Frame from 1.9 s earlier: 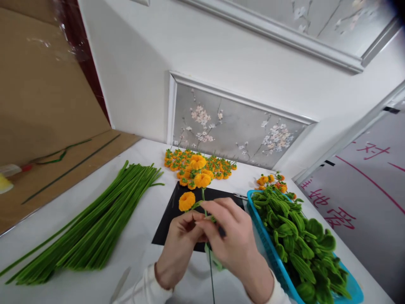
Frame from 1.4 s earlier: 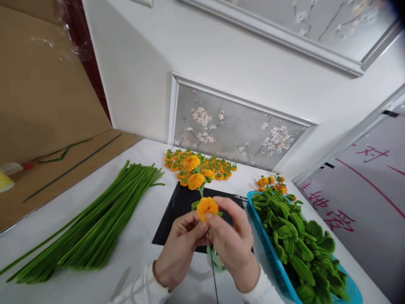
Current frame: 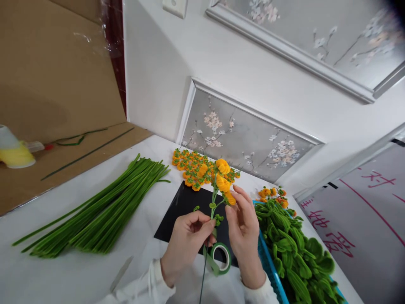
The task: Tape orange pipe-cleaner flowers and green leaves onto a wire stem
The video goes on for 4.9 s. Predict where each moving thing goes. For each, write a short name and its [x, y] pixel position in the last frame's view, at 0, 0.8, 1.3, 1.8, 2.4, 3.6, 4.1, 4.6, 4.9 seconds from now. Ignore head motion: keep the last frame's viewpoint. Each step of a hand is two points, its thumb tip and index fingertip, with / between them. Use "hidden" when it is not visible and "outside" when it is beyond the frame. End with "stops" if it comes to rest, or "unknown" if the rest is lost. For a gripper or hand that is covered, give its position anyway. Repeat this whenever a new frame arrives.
orange flower sprig on wire stem: [215, 198] [212, 196] [215, 194] [213, 193] [223, 197] [215, 189] [215, 189] [225, 189] [227, 190]
green floral tape roll: [220, 258] [219, 259] [220, 258] [222, 256] [225, 253] [227, 254] stops
left hand: [219, 220]/[215, 230] [216, 216]/[210, 224] [220, 219]/[209, 227] [217, 219]/[207, 226] [222, 224]/[212, 230] [218, 217]/[209, 224] [216, 218]/[209, 224] [224, 222]/[217, 226] [225, 220]/[218, 234]
right hand: [229, 209]/[230, 194] [230, 217]/[221, 208] [229, 215]/[218, 207] [231, 209]/[243, 191] [229, 204]/[231, 198] [227, 205]/[230, 191] [228, 213]/[220, 212] [222, 209]/[220, 215] [226, 207]/[223, 214]

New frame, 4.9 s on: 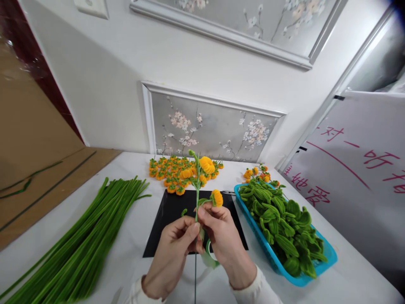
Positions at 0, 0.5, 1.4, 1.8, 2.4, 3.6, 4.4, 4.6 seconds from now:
orange flower sprig on wire stem: [198, 192] [198, 189] [189, 192] stops
green floral tape roll: [211, 253] [210, 253] [199, 256] [194, 257] [206, 245] stops
left hand: [201, 222]/[198, 237] [193, 214]/[194, 228] [183, 209]/[189, 212] [190, 212]/[193, 212] [190, 211]/[188, 210] [195, 210]/[195, 211] [198, 214]/[198, 213] [197, 215]/[197, 215]
right hand: [199, 209]/[200, 216] [200, 206]/[193, 208] [191, 241]/[185, 252] [192, 231]/[193, 235] [197, 223]/[202, 231] [200, 203]/[189, 198] [216, 201]/[210, 197] [216, 202]/[210, 198]

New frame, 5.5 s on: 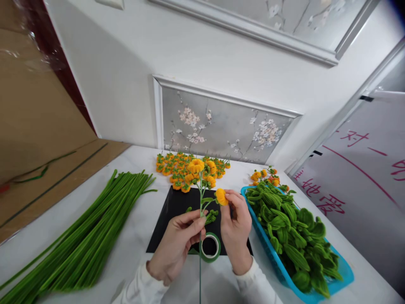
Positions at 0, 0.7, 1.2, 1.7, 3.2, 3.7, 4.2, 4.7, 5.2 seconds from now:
orange flower sprig on wire stem: [201, 192] [205, 194] [206, 192] [204, 193] [212, 191] [208, 193] [210, 192] stops
left hand: [208, 220]/[207, 213] [210, 223]/[210, 219] [208, 220]/[208, 226] [206, 220]/[208, 222] [214, 224]/[213, 233] [211, 223]/[209, 239] [209, 224]/[210, 232] [211, 223]/[211, 232] [205, 219]/[203, 243]
right hand: [227, 203]/[224, 198] [224, 203]/[218, 200] [223, 204]/[219, 194] [205, 220]/[203, 221] [206, 214]/[208, 224] [205, 217]/[204, 225] [204, 216]/[199, 222] [206, 216]/[202, 221] [205, 218]/[204, 230]

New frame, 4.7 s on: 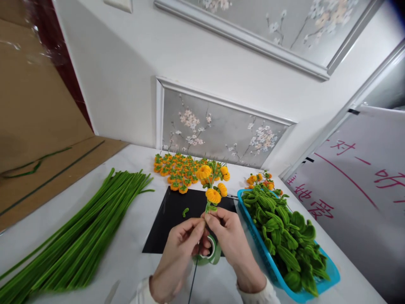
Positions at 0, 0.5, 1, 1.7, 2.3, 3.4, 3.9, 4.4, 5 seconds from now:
orange flower sprig on wire stem: [210, 193] [210, 193] [209, 197] [216, 193] [212, 193] [207, 196] [207, 199] [207, 200] [212, 199]
left hand: [210, 223]/[209, 232] [205, 219]/[202, 243] [204, 222]/[200, 244] [211, 223]/[207, 238] [207, 220]/[209, 238] [203, 217]/[205, 197] [198, 208]/[193, 213] [200, 201]/[200, 213] [193, 214]/[199, 208]
right hand: [205, 216]/[201, 222] [204, 218]/[202, 231] [204, 220]/[199, 224] [207, 215]/[209, 224] [205, 217]/[205, 229] [200, 224]/[202, 236] [200, 230]/[197, 238] [201, 231]/[199, 240] [206, 225]/[205, 236]

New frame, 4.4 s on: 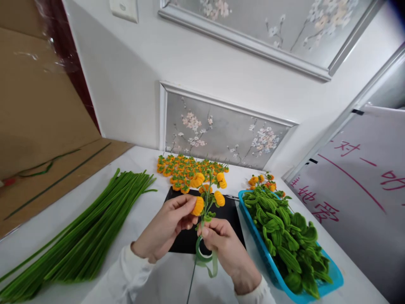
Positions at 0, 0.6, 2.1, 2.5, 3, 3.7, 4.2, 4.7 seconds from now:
orange flower sprig on wire stem: [207, 199] [211, 198] [212, 188] [202, 185] [189, 186] [176, 186] [166, 187] [173, 189]
green floral tape roll: [204, 249] [208, 249] [215, 244] [214, 242] [213, 245] [232, 252] [225, 257] [225, 257]
left hand: [199, 199]/[199, 211] [192, 212]/[199, 207] [208, 206]/[204, 210] [201, 202]/[199, 211] [194, 203]/[192, 209] [180, 203]/[181, 208] [174, 206]/[177, 210] [179, 210]/[181, 216]
right hand: [201, 229]/[198, 238] [205, 223]/[204, 234] [206, 209]/[205, 217] [207, 208]/[205, 215] [215, 232]/[213, 242] [224, 234]/[222, 245] [184, 179]/[185, 170] [205, 192]/[201, 194]

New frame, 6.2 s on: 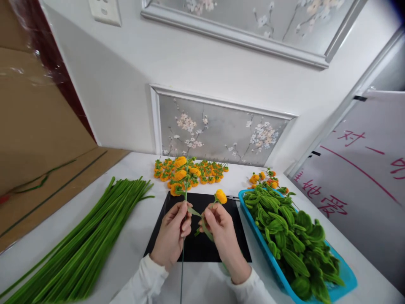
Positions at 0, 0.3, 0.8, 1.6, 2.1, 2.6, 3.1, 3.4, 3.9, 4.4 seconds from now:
orange flower sprig on wire stem: [185, 186] [193, 188] [195, 191] [199, 193] [201, 192] [209, 191] [203, 189] [202, 188] [206, 191] [208, 192]
single orange pipe-cleaner flower: [220, 197] [213, 193] [209, 198] [206, 200] [207, 201] [211, 196] [207, 194] [206, 194] [217, 196] [217, 197]
left hand: [190, 203]/[192, 207] [195, 208]/[198, 210] [195, 213]/[200, 212] [200, 214]/[203, 219] [200, 213]/[205, 221] [203, 218]/[203, 232] [199, 216]/[199, 232] [197, 216]/[198, 232] [198, 218]/[198, 240] [198, 219]/[201, 239]
right hand: [206, 208]/[208, 214] [202, 211]/[203, 211] [199, 215]/[200, 222] [201, 221]/[195, 225] [198, 217]/[195, 229] [204, 213]/[201, 221] [199, 216]/[198, 213] [201, 212]/[193, 213] [198, 219]/[192, 219] [198, 221]/[193, 221]

